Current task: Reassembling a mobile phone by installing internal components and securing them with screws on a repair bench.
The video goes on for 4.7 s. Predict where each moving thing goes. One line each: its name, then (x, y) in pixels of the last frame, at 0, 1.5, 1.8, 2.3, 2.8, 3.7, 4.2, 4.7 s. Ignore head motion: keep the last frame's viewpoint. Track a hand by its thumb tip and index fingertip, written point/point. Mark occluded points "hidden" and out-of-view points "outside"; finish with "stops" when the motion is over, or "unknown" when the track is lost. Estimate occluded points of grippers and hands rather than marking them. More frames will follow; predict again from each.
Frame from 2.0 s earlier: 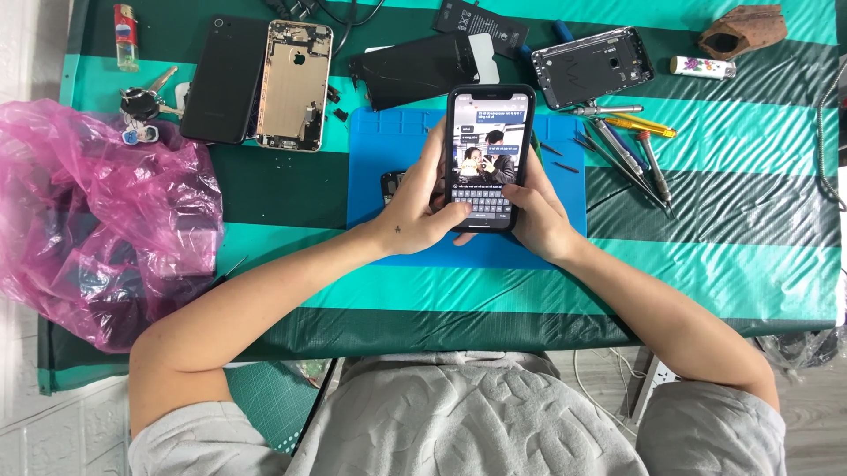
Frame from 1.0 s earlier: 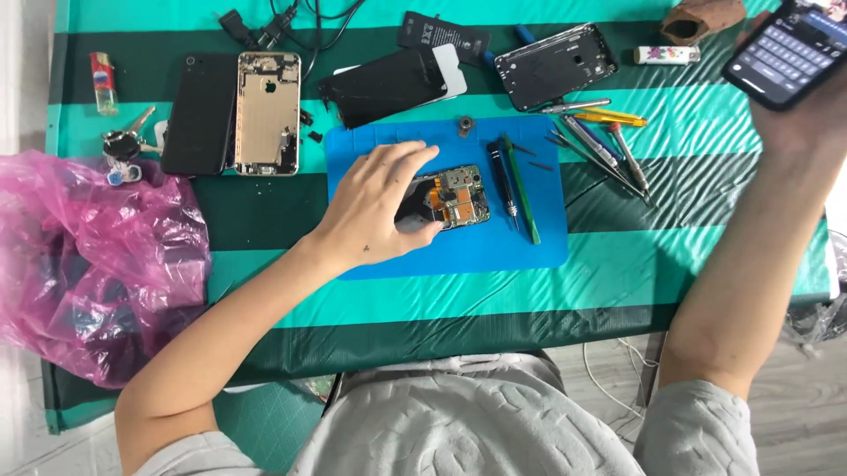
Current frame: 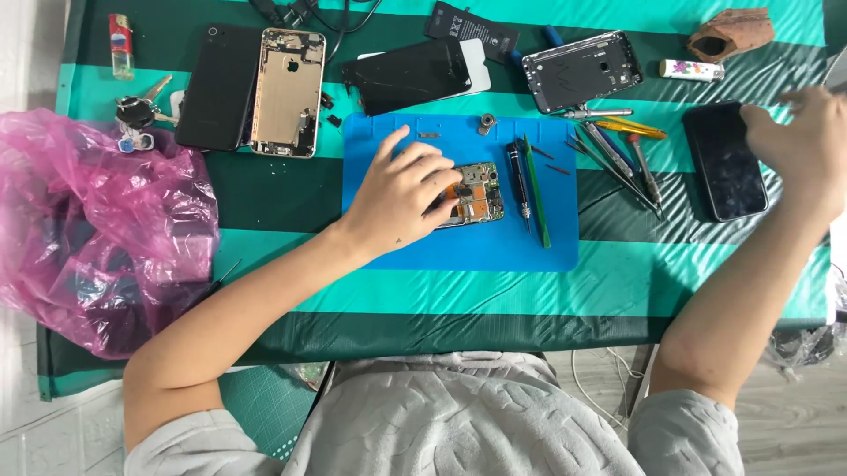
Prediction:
black precision screwdriver: (519, 182) (530, 137) (506, 147) (497, 144) (492, 148) (492, 184) (472, 159) (480, 239)
left hand: (457, 198)/(458, 179) (465, 228)/(467, 177) (464, 230)/(466, 172) (465, 230)/(468, 158) (465, 230)/(468, 158) (466, 230)/(461, 157) (464, 231)/(463, 155) (466, 221)/(462, 165)
right hand: (747, 107)/(785, 101) (518, 153)/(535, 125) (493, 161)/(513, 131) (488, 158)/(519, 111) (486, 160)/(511, 116) (467, 168)/(464, 142) (467, 159)/(462, 137) (469, 178)/(438, 185)

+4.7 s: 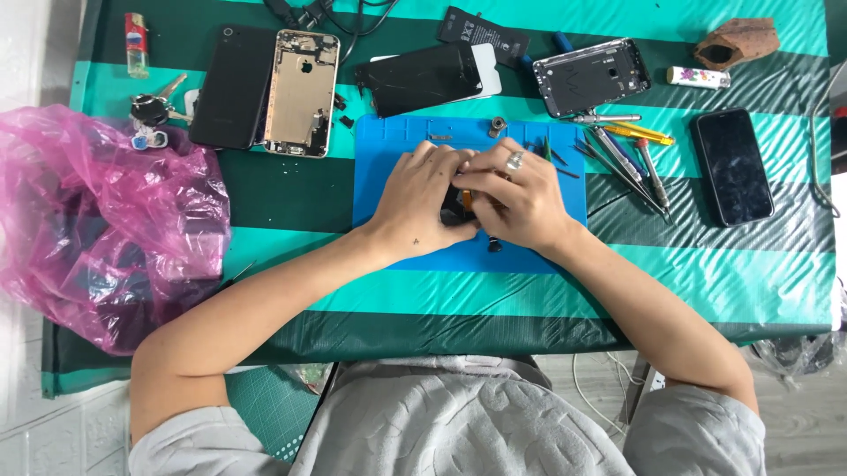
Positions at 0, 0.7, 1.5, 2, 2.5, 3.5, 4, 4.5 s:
black precision screwdriver: (492, 238) (550, 220) (521, 152) (496, 151) (498, 152) (499, 154) (498, 159) (495, 160)
left hand: (477, 221)/(474, 165) (477, 232)/(486, 163) (475, 234)/(486, 159) (474, 238)/(487, 158) (474, 239)/(487, 147) (476, 240)/(475, 130) (480, 243)/(476, 124) (479, 242)/(477, 123)
right hand: (482, 178)/(452, 184) (559, 224)/(531, 214) (518, 157)/(540, 117) (498, 154)/(501, 123) (499, 155)/(503, 125) (485, 160)/(497, 126) (489, 162)/(496, 134) (493, 165)/(494, 134)

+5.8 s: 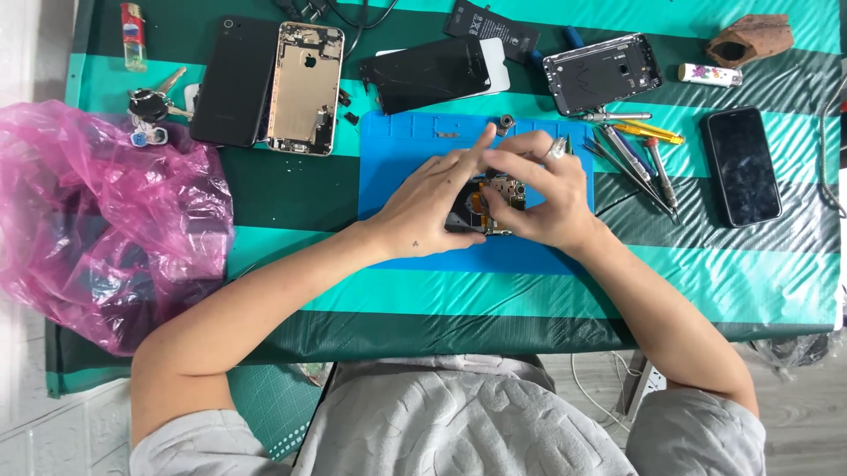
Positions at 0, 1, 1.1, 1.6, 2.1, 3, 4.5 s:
black precision screwdriver: (491, 169) (505, 157) (508, 154) (540, 129) (532, 132) (556, 121) (555, 141)
left hand: (487, 245)/(495, 126) (486, 242)/(486, 122) (484, 241)/(485, 123) (484, 202)/(475, 111) (479, 176)/(466, 104) (451, 120)/(426, 51) (428, 116)/(420, 63)
right hand: (484, 182)/(482, 152) (494, 171)/(504, 125) (496, 171)/(508, 122) (539, 136)/(586, 81) (517, 145)/(571, 83) (537, 133)/(587, 78) (535, 148)/(579, 100)

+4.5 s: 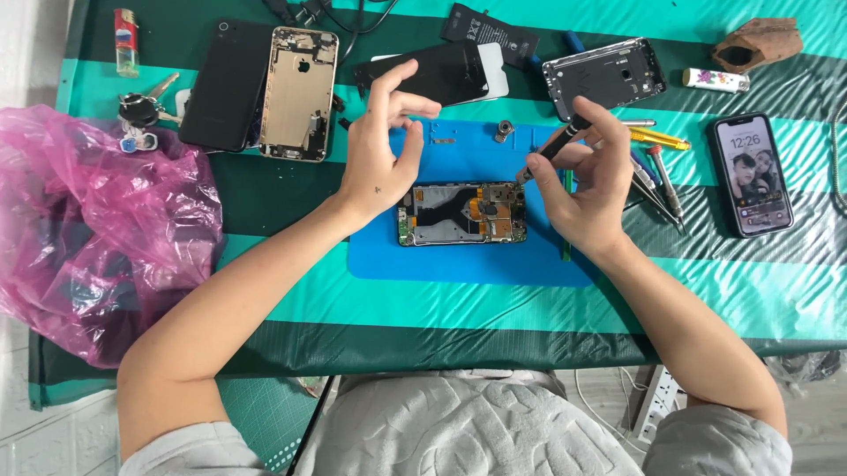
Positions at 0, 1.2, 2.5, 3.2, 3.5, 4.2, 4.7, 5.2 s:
black precision screwdriver: (553, 147) (537, 172) (514, 199) (562, 132) (572, 149) (530, 155) (533, 151) (554, 140)
left hand: (421, 121)/(412, 66) (481, 199)/(479, 199) (475, 201)/(476, 186) (487, 242)/(481, 189) (487, 256)/(488, 181) (487, 252)/(481, 191) (502, 238)/(483, 193) (480, 182)/(482, 192)
right hand: (533, 154)/(578, 104) (523, 179)/(511, 147) (508, 205)/(488, 181) (556, 145)/(534, 143) (571, 128)/(568, 149) (532, 137)/(527, 147) (535, 131)/(528, 148) (561, 119)/(550, 133)

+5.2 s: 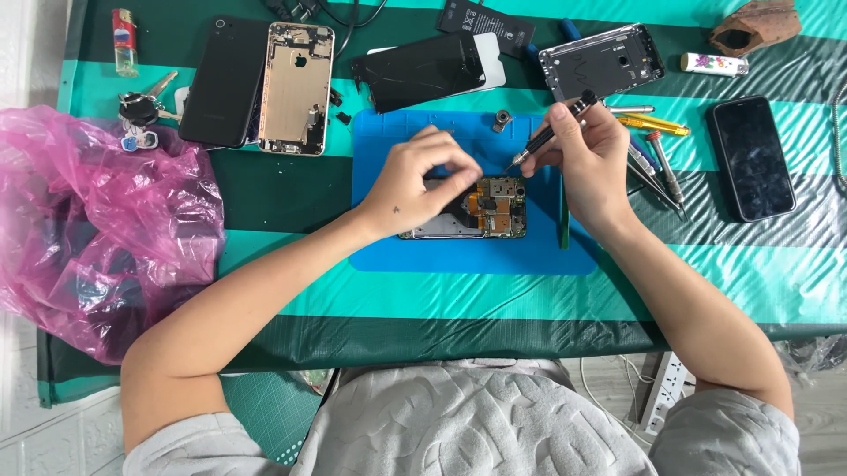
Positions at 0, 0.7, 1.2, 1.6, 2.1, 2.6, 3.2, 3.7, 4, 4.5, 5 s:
black smartphone with photo wallpaper: (752, 157) (752, 157) (752, 157) (752, 157) (752, 157) (752, 157) (752, 157) (752, 157) (739, 161) (548, 91) (505, 114)
black precision screwdriver: (551, 130) (553, 129) (578, 110) (577, 112) (570, 145) (561, 159) (522, 154) (528, 161) stops
opened phone chassis with exposed circuit board: (463, 209) (463, 209) (463, 209) (463, 209) (467, 202) (472, 199) (475, 193) (467, 199) (464, 200) (464, 195) (456, 199)
small metal bracket: (478, 176) (457, 152) (456, 149) hidden hidden hidden hidden (458, 153) (458, 153) hidden hidden
left hand: (477, 173)/(480, 182) (451, 148)/(458, 144) (445, 147)/(455, 142) (468, 177)/(465, 155) (465, 235)/(484, 162) (476, 223)/(484, 163) (469, 221)/(489, 150) (466, 231)/(476, 164) (464, 231)/(473, 165) (477, 234)/(484, 125) (475, 233)/(473, 117)
right hand: (557, 107)/(547, 122) (560, 106)/(549, 118) (565, 107)/(548, 109) (574, 114)/(572, 118) (556, 140)/(569, 135) (557, 153)/(560, 146) (524, 154)/(526, 144) (721, 190)/(824, 128) (716, 207)/(788, 171) (506, 157)/(593, 64) (463, 169)/(544, 105)

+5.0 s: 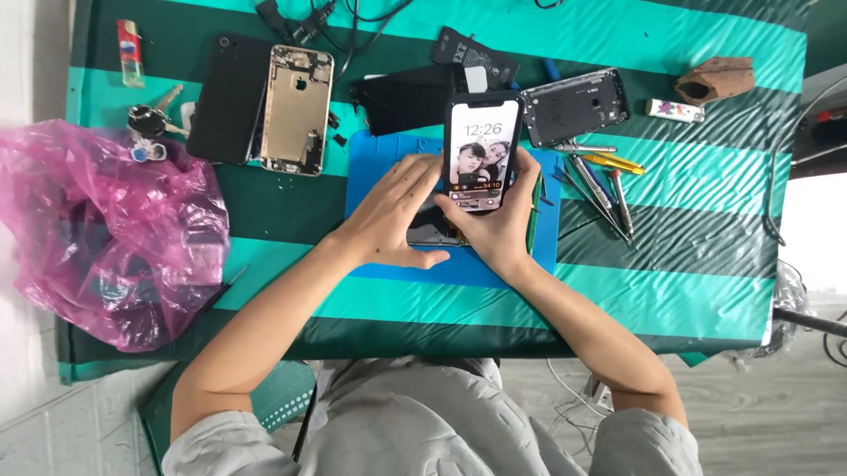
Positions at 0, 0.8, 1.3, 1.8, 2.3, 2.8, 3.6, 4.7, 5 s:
black smartphone with photo wallpaper: (482, 153) (470, 149) (469, 150) (473, 158) (477, 170) (477, 179) (714, 203) (692, 237) (692, 237)
left hand: (448, 259)/(453, 159) (447, 253)/(437, 141) (446, 248)/(435, 141) (448, 257)/(447, 153) (448, 261)/(450, 160) (450, 262)/(454, 165) (444, 254)/(457, 184) (437, 243)/(446, 213) (434, 230)/(441, 220)
right hand: (442, 199)/(514, 152) (465, 196)/(497, 144) (464, 199)/(494, 143) (447, 204)/(508, 140) (432, 195)/(530, 136) (435, 196)/(527, 137) (682, 222)/(743, 175) (681, 158)/(688, 145) (600, 162)/(586, 162)

